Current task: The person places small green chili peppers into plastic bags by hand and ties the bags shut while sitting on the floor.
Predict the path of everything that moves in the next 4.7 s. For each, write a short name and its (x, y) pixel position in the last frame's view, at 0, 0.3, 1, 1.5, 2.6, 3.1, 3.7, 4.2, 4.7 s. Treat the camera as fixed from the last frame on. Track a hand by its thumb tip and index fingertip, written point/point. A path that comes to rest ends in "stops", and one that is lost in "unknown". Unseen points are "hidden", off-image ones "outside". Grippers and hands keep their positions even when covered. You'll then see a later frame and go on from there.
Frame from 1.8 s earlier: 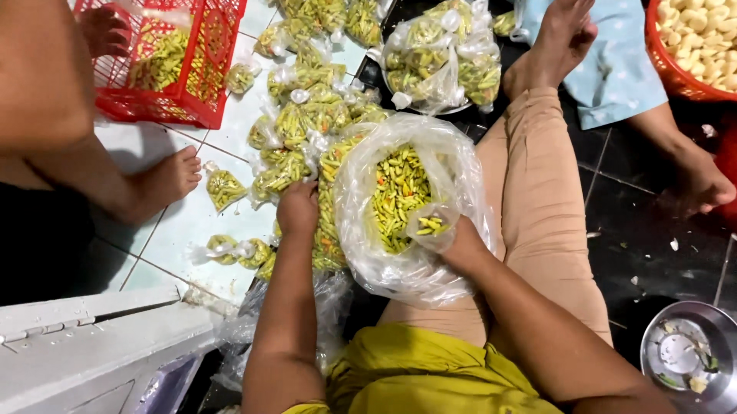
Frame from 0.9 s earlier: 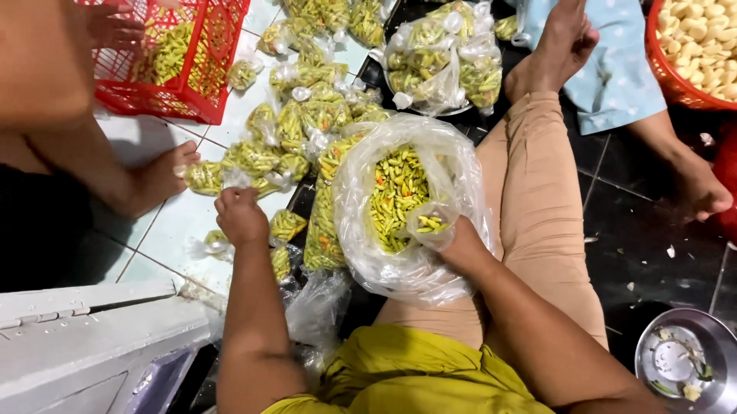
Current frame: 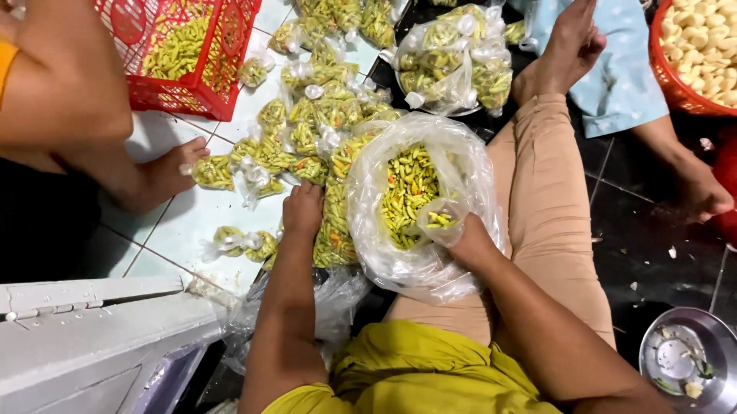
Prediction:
small clear plastic bag for chilies: (441, 220) (437, 225) (427, 228) (406, 225) (422, 224) (408, 215) (394, 209) (402, 209) (398, 204)
left hand: (318, 196)/(315, 196) (348, 181)/(346, 176) (409, 231)/(408, 226) (393, 219)/(392, 216) (408, 204)/(410, 207) (391, 198)/(394, 198) (370, 202)/(371, 202) (382, 197)/(383, 203) (375, 193)/(376, 199)
right hand: (424, 249)/(428, 220) (422, 246)/(428, 221) (432, 235)/(442, 210) (431, 181)/(422, 179) (426, 197)/(427, 187) (431, 193)/(416, 185) (416, 252)/(406, 238) (433, 193)/(422, 188) (437, 190)/(409, 184)

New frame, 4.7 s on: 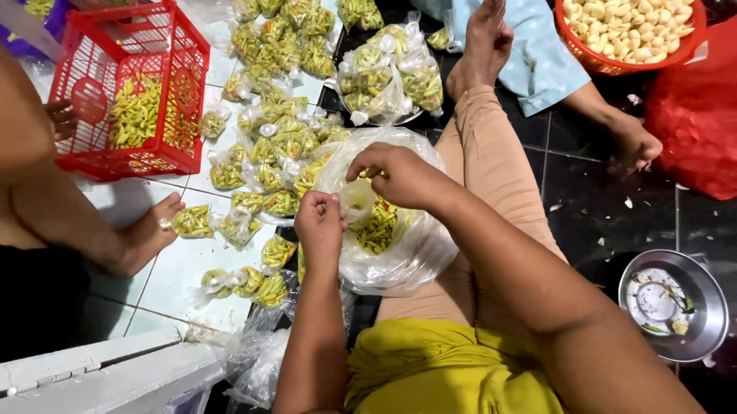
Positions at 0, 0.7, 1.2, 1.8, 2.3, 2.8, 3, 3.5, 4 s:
small clear plastic bag for chilies: (357, 202) (440, 249) (469, 266) (418, 306) (378, 280) (421, 282) (426, 270) (428, 263) (318, 194)
left hand: (334, 196)/(336, 201) (443, 269)/(402, 207) (482, 324)/(483, 295) (424, 290)/(423, 306) (349, 244)/(353, 246) (404, 259)/(409, 257) (405, 252)/(410, 252) (428, 259)/(422, 262) (305, 213)/(286, 207)
right hand: (382, 180)/(355, 180) (406, 245)/(404, 223) (471, 230)/(461, 245) (452, 287)/(425, 257) (422, 302)/(427, 313) (429, 272)/(427, 269) (413, 293)/(421, 267) (437, 254)/(443, 254) (434, 241)/(438, 229)

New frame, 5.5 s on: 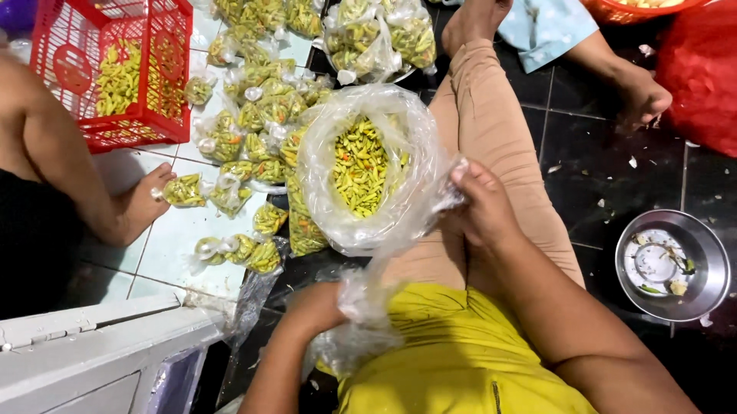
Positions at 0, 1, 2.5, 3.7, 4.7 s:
small clear plastic bag for chilies: (417, 224) (451, 204) (392, 244) (404, 231) (394, 226)
bundle of empty clear plastic bags: (357, 316) (258, 329) stops
left hand: (354, 314)/(345, 304) (376, 237)/(384, 235) (373, 237)/(382, 243) (409, 247)/(388, 226) (382, 218)/(379, 212)
right hand: (455, 174)/(454, 175) (548, 152)/(534, 167) (408, 233)/(404, 230) (414, 222)/(423, 226) (407, 228)/(409, 213)

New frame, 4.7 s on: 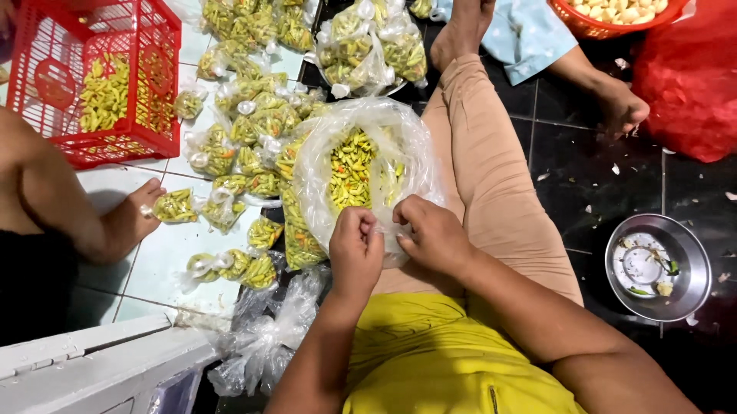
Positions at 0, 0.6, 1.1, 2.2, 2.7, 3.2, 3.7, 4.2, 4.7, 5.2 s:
small clear plastic bag for chilies: (387, 236) (367, 220) (298, 207) (336, 187) (326, 184) (329, 189) (313, 190) (344, 196) (350, 207) (353, 205)
left hand: (375, 228)/(372, 222) (378, 232)/(359, 189) (324, 206)/(277, 178) (364, 189)/(332, 160) (354, 190)/(315, 160) (350, 196)/(302, 162) (338, 193)/(291, 165) (367, 200)/(328, 168) (342, 200)/(340, 197) (339, 191)/(339, 193)
right hand: (399, 237)/(401, 222) (380, 203)/(385, 200) (344, 205)/(336, 175) (346, 178)/(334, 170) (362, 146)/(350, 149) (368, 236)/(361, 213) (372, 232)/(365, 229) (357, 178)/(349, 170) (361, 181)/(356, 173) (355, 185)/(346, 179)

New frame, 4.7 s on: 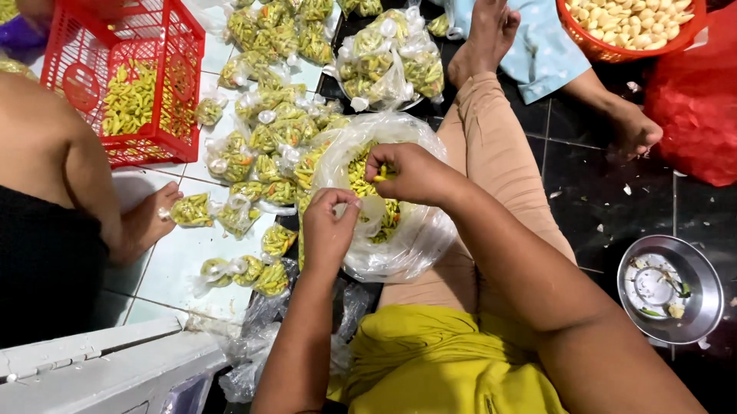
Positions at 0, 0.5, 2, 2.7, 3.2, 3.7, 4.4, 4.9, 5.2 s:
small clear plastic bag for chilies: (366, 215) (369, 213) (351, 218) (358, 217) (369, 212) (407, 242) (392, 290) (430, 276) (404, 265)
handful of green chilies: (381, 174) (365, 184) hidden hidden hidden hidden hidden hidden hidden
left hand: (359, 208)/(357, 204) (355, 198)/(355, 200) (326, 210)/(327, 212) (338, 199)/(341, 200) (344, 199)/(342, 199) (412, 266)/(401, 229) (397, 268)/(408, 279) (433, 288)/(436, 287) (394, 281)/(388, 280)
right hand: (381, 190)/(375, 181) (375, 193)/(366, 187) (378, 204)/(372, 196) (361, 198)/(350, 197) (374, 237)/(359, 201) (412, 190)/(410, 190) (450, 141)/(436, 124) (456, 179)/(443, 188) (433, 255)/(425, 222)

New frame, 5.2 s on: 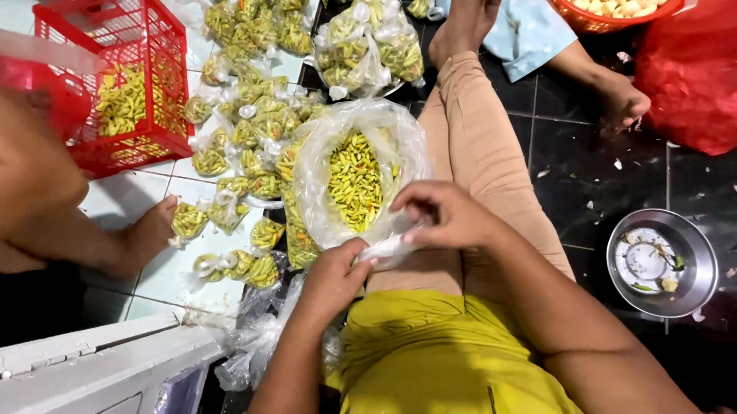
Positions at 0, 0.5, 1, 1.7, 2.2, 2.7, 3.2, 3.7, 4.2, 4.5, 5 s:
small clear plastic bag for chilies: (383, 250) (348, 234) (369, 239) (379, 236) (296, 233) hidden hidden hidden hidden hidden hidden
empty clear plastic bag: hidden hidden hidden hidden hidden hidden hidden (400, 208) (403, 219) (365, 179) (359, 194)
bundle of empty clear plastic bags: (253, 347) (253, 347) (253, 347) (253, 347) (253, 347) (288, 335) (325, 323) (300, 350) (266, 343) stops
left hand: (375, 266)/(370, 266) (324, 214)/(326, 214) (360, 229)/(364, 221) (379, 231)/(374, 240) (290, 231)/(287, 233) (305, 309)/(288, 293) (339, 305)/(336, 302) (314, 340)/(304, 320) (380, 247)/(382, 245) (365, 249)/(361, 246) (361, 218)/(360, 228)
right hand: (409, 239)/(401, 207) (374, 255)/(369, 267) (383, 243)/(381, 242) (382, 225)/(393, 227) (374, 233)/(376, 231) (385, 216)/(379, 210) (356, 250)/(350, 236) (445, 160)/(440, 163) (428, 178)/(434, 183) (436, 170)/(415, 164) (399, 223)/(402, 196)

